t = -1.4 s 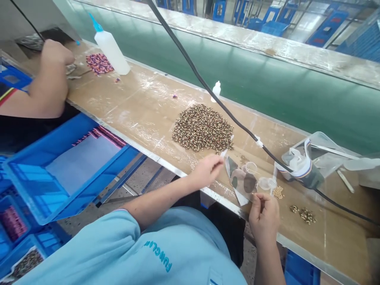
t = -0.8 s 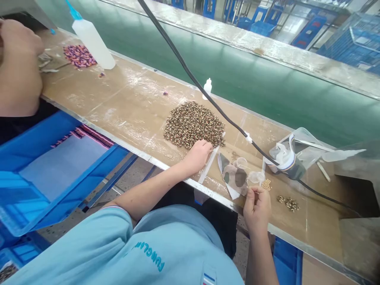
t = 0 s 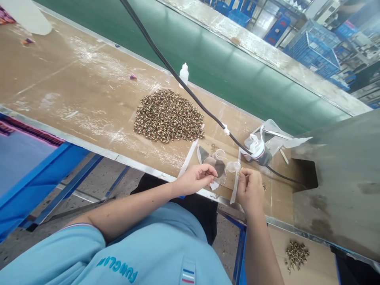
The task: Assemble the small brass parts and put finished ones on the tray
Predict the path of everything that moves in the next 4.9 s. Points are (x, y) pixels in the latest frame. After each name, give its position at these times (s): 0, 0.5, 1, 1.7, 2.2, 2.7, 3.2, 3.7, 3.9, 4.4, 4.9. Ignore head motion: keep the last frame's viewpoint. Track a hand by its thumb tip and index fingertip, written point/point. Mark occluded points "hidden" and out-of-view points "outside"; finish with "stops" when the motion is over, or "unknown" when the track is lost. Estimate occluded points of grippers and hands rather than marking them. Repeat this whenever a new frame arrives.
thin glue applicator stick: (238, 170) (238, 166) (237, 166) (235, 171) (221, 175) (220, 176) (220, 176) (218, 180) (218, 181) (227, 188) (227, 188)
left hand: (215, 179)/(216, 177) (215, 179)/(216, 178) (214, 179)/(216, 178) (221, 174)/(216, 172) (219, 174)/(215, 172) (220, 175)/(214, 172) (220, 176)/(213, 173) (220, 180)/(214, 178) stops
right hand: (242, 173)/(240, 174) (241, 167)/(242, 169) (242, 168)/(241, 169) (238, 172)/(236, 174) (223, 177)/(221, 178) (221, 177)/(218, 179) (221, 178)/(219, 179) (219, 183)/(217, 181) (219, 184)/(217, 182) (248, 183)/(247, 187) (250, 177)/(247, 178)

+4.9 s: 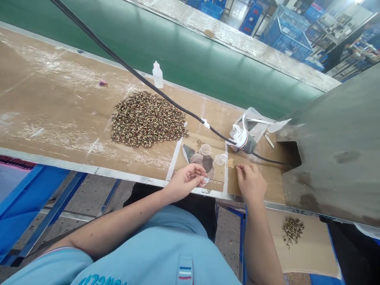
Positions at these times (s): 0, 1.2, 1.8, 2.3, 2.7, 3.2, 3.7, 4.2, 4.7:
right hand: (238, 166)/(237, 168) (209, 175)/(206, 176) (208, 175)/(207, 176) (208, 176)/(205, 175) (207, 174)/(205, 173) (208, 176)/(203, 176) (203, 174)/(200, 173) stops

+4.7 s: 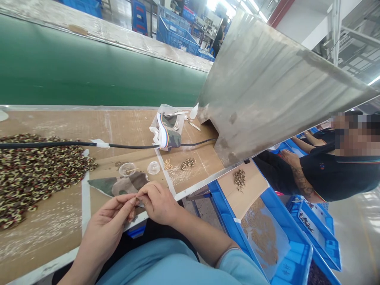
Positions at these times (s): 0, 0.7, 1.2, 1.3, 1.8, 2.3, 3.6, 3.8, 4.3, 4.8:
thin glue applicator stick: hidden hidden hidden hidden (145, 192) (145, 193) (155, 168) (155, 167) (151, 168) (140, 185)
small brass part: hidden hidden hidden hidden hidden hidden (130, 197) (130, 197) (130, 197) (122, 197)
left hand: (141, 201)/(138, 197) (139, 200)/(138, 197) (138, 199)/(135, 193) (139, 201)/(137, 195) (42, 203)/(56, 202) (62, 200)/(68, 193) (132, 199)/(134, 196) (132, 200)/(133, 197) (133, 200)/(133, 196) (120, 200)/(126, 196)
right hand: (136, 198)/(135, 198) (138, 197)/(136, 199) (141, 195)/(138, 198) (145, 194)/(141, 199) (145, 193)/(147, 192) (147, 192)/(147, 191) (157, 166)/(161, 167) (157, 164)/(161, 166) (152, 167)/(160, 169) (142, 183)/(144, 185)

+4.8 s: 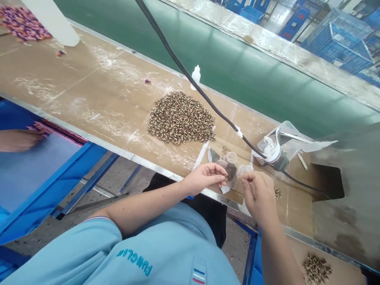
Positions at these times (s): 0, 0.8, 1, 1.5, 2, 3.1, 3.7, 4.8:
thin glue applicator stick: (240, 177) (229, 178) (229, 178) (228, 178) (230, 180) (230, 183) (229, 180) (241, 193)
small brass part: (226, 176) (226, 178) (226, 178) (225, 178) (226, 177) (228, 182) (226, 179) (229, 186)
left hand: (229, 178)/(225, 175) (229, 178)/(224, 176) (229, 178)/(224, 176) (229, 179)/(223, 176) (229, 178)/(223, 175) (230, 183)/(227, 181) (230, 182)/(224, 180) (230, 189)/(228, 187)
right hand: (243, 178)/(241, 180) (231, 179)/(229, 181) (231, 179)/(229, 181) (231, 179)/(228, 181) (232, 184)/(230, 182) (230, 185)/(229, 185) (229, 188)/(228, 180) (270, 188)/(267, 186)

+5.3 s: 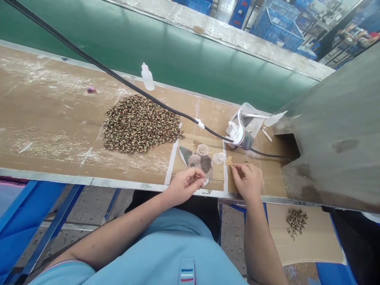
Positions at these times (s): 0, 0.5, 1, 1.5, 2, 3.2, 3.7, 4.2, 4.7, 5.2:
small brass part: (204, 177) (204, 177) (203, 174) (202, 174) (202, 174) (200, 170) (200, 170) stops
left hand: (205, 180)/(204, 180) (206, 180)/(205, 179) (205, 175)/(205, 177) (205, 174)/(203, 175) (204, 175)/(205, 176) (201, 170)/(202, 173) (203, 170)/(201, 174) (201, 168)/(200, 171) stops
right hand: (233, 166)/(232, 167) (234, 165)/(232, 168) (205, 175)/(204, 176) (206, 176)/(204, 174) (206, 178)/(203, 176) (203, 174)/(202, 172) stops

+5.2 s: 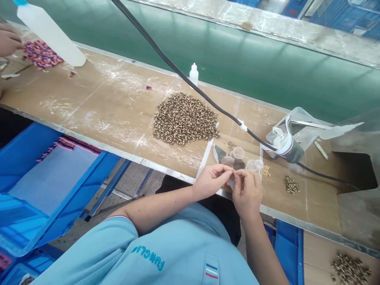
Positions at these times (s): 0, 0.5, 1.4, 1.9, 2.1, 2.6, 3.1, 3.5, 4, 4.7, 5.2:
thin glue applicator stick: hidden hidden hidden (241, 175) (241, 175) (255, 176) (263, 168) (259, 165) (259, 165) (239, 176) (234, 176)
small brass part: hidden hidden hidden hidden hidden (194, 143) (232, 175) (232, 172) (232, 173) stops
left hand: (236, 173)/(236, 175) (235, 174)/(238, 177) (233, 177)/(238, 177) (200, 159)/(206, 158) (187, 143)/(190, 143) (192, 144)/(196, 145) (234, 177)/(233, 175) (231, 173)/(233, 172) (233, 175)/(233, 172) (234, 175)/(231, 173) (234, 178)/(229, 174)
right hand: (237, 175)/(234, 175) (237, 176)/(235, 177) (241, 177)/(238, 178) (243, 177)/(242, 177) (242, 177)/(242, 176) (255, 175)/(252, 179) (267, 169)/(264, 172) (264, 165)/(264, 168) (267, 165)/(263, 171) (244, 177)/(242, 180) (237, 177)/(236, 181)

